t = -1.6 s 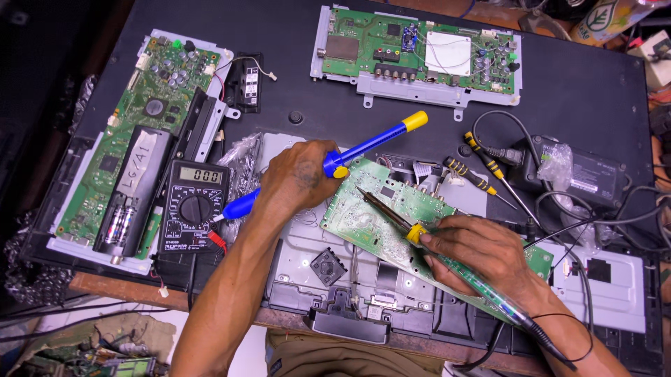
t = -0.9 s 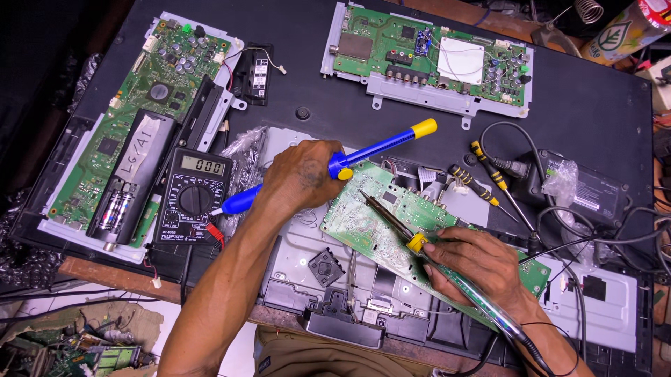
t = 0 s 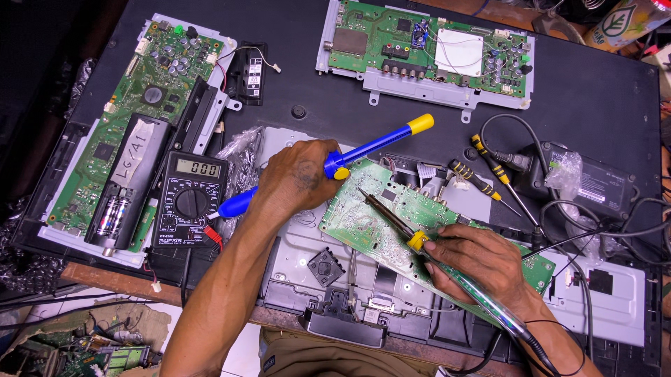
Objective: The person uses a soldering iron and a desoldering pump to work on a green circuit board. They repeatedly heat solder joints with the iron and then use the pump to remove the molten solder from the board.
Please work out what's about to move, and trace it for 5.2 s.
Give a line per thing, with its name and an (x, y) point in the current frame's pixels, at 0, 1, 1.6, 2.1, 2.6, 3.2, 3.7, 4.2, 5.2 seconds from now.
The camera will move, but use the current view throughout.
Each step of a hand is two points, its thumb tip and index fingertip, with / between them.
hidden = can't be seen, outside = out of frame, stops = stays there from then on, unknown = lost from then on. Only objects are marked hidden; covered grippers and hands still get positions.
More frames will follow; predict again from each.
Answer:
blue and yellow desoldering pump: (333, 164) (372, 212) (387, 350) (368, 336) (340, 233) (358, 215) (352, 205) (358, 203) outside
soldering iron with yellow collar: (434, 254) (599, 249) (513, 290) (531, 247) (506, 225) (544, 215) (542, 215) (545, 214) (462, 252)
bare green circuit board, solder side up: (419, 238) (419, 238) (419, 238) (419, 238) (433, 247) (438, 243) (436, 242) (436, 242) (422, 236)
left hand: (338, 180)/(336, 168) (362, 210)/(368, 200) (432, 328)/(427, 337) (355, 344)/(372, 314) (332, 245)/(341, 228) (341, 220)/(354, 205) (348, 223)/(353, 197) (355, 229)/(358, 198) outside
right hand: (428, 262)/(428, 248) (592, 268)/(623, 250) (515, 316)/(514, 270) (533, 261)/(531, 224) (503, 229)/(510, 207) (554, 218)/(555, 198) (548, 220)/(551, 199) (551, 219)/(553, 198) (456, 258)/(457, 238)

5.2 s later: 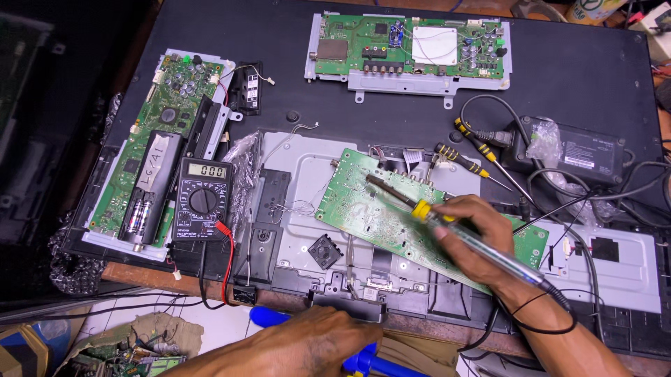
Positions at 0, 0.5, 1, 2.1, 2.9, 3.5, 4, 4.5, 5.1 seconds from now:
blue and yellow desoldering pump: (359, 358) (320, 253) (274, 99) (277, 126) (281, 131) (246, 152) (280, 138) (284, 139) (283, 143)
soldering iron with yellow collar: (442, 222) (424, 229) (419, 228) stops
left hand: (355, 374)/(363, 354) (341, 292)/(343, 255) (301, 100)/(281, 65) (290, 149)/(292, 105) (292, 154)/(296, 108) (268, 168)/(248, 120) (302, 159)/(292, 106) (301, 160)/(295, 113) (303, 165)/(297, 117)
right hand: (437, 228)/(437, 210) (419, 235)/(424, 219) (414, 234)/(413, 216) stops

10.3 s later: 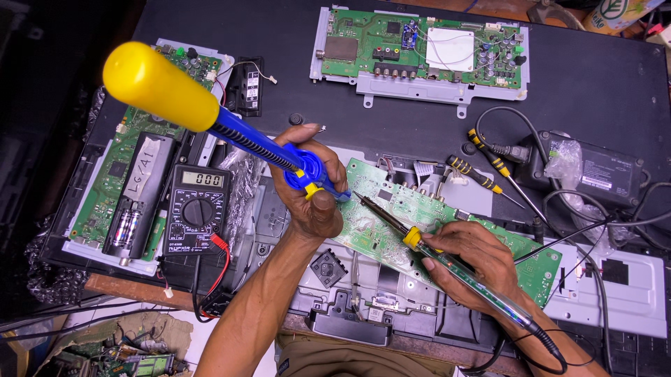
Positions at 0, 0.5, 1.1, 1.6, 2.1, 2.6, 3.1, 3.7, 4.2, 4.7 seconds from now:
blue and yellow desoldering pump: (298, 168) (298, 167) (296, 166) (297, 168) (298, 168) (297, 167) (298, 165) (307, 153) (315, 152) (266, 202)
soldering iron with yellow collar: (430, 250) (431, 250) (431, 251) (431, 251) (432, 251) (431, 249) (431, 249) (434, 253) (434, 253) (467, 256)
left hand: (322, 197)/(311, 136) (322, 197)/(309, 137) (321, 198)/(310, 135) (321, 197)/(309, 135) (322, 198)/(310, 136) (322, 197)/(310, 135) (322, 196)/(310, 134) (335, 179)/(315, 116) (341, 183)/(327, 119) (307, 257)/(285, 154)
right hand: (426, 258)/(427, 239) (427, 259)/(428, 239) (426, 259)/(427, 238) (427, 259)/(427, 238) (426, 259)/(428, 238) (427, 258)/(428, 239) (427, 258)/(428, 238) (430, 255)/(429, 241) (431, 256)/(430, 244) (460, 256)/(463, 242)

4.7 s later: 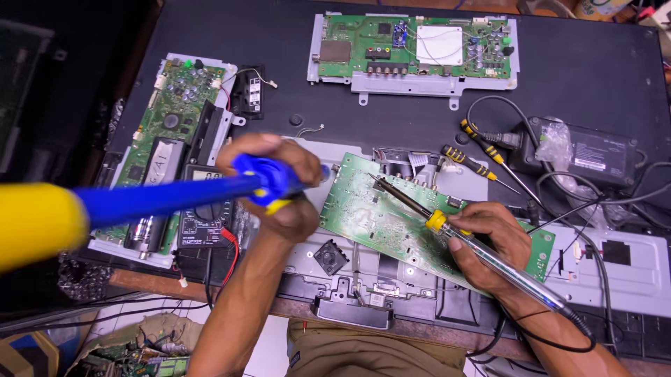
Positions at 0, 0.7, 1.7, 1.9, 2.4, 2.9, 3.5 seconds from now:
blue and yellow desoldering pump: (260, 183) (373, 303) (416, 335) (369, 314) (284, 110) (295, 120) (286, 126)
soldering iron with yellow collar: (456, 235) (515, 242) (470, 262) (543, 196) (434, 234) (426, 227) (424, 228)
left hand: (296, 228)/(276, 143) (348, 301)/(366, 282) (407, 342)/(423, 310) (373, 331)/(379, 299) (305, 110)/(287, 79) (315, 128)/(303, 95) (301, 136)/(296, 105)
right hand: (449, 235)/(452, 222) (534, 264)/(527, 223) (481, 272)/(473, 236) (539, 207)/(542, 181) (427, 231)/(428, 215) (420, 227)/(420, 214) (420, 230)/(419, 217)

